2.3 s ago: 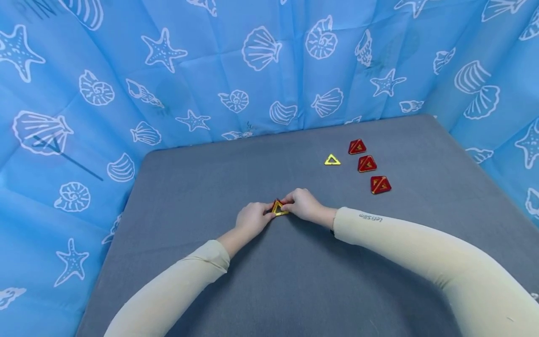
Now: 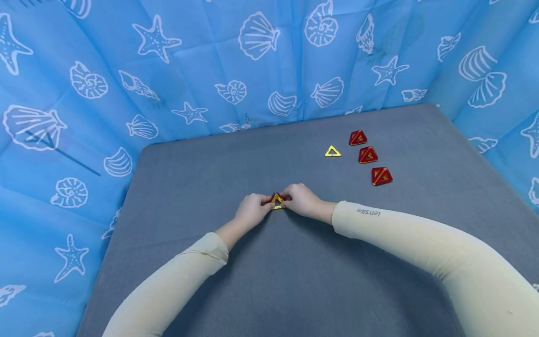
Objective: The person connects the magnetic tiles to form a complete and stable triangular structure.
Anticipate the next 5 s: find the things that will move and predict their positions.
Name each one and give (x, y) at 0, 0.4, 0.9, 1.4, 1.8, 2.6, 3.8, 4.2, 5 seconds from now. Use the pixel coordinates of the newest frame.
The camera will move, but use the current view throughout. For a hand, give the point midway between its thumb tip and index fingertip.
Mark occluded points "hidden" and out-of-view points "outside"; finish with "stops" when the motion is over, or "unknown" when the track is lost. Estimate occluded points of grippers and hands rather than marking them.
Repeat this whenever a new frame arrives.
yellow triangular magnetic tile: (333, 152) (333, 152) (333, 152) (333, 152) (333, 152) (331, 154) (322, 164) (322, 165) (320, 176)
right hand: (286, 202) (286, 201) (287, 200) (288, 199) (290, 197) (332, 151) (329, 160) (330, 166) (322, 171)

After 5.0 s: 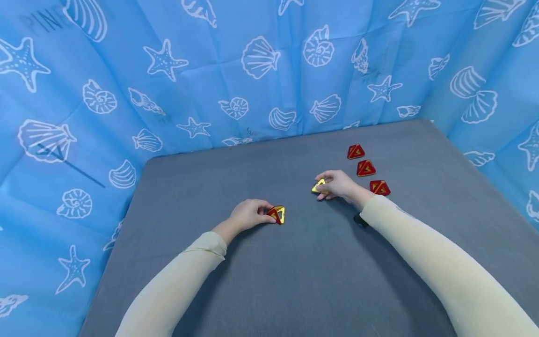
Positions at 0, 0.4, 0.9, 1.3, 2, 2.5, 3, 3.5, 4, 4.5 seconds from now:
yellow triangular magnetic tile: (319, 187) (316, 194) (307, 199) (300, 205) (289, 213) (287, 212) (287, 211) (284, 210) (281, 210) hidden
right hand: (321, 183) (318, 188) (310, 195) (303, 205) (292, 214) (291, 212) (291, 211) (292, 211) (289, 209) (287, 209)

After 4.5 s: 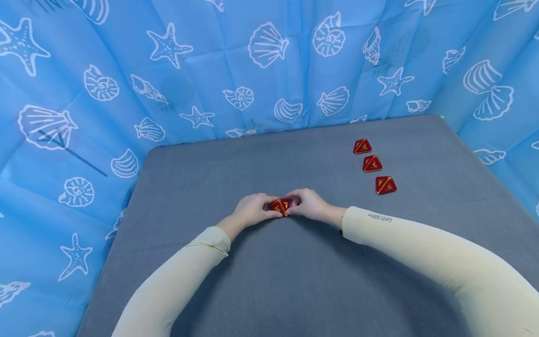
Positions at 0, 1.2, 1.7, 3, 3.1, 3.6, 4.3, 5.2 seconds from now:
red and yellow magnetic tile assembly: (280, 207) (280, 207) (280, 207) (292, 206) (296, 207) (324, 215) (359, 220) (393, 218)
left hand: (287, 207) (286, 209) (285, 209) (293, 207) (297, 207) (325, 215) (361, 219) (394, 215)
right hand: (291, 204) (291, 207) (290, 207) (301, 207) (305, 208) (332, 218) (369, 222) (401, 222)

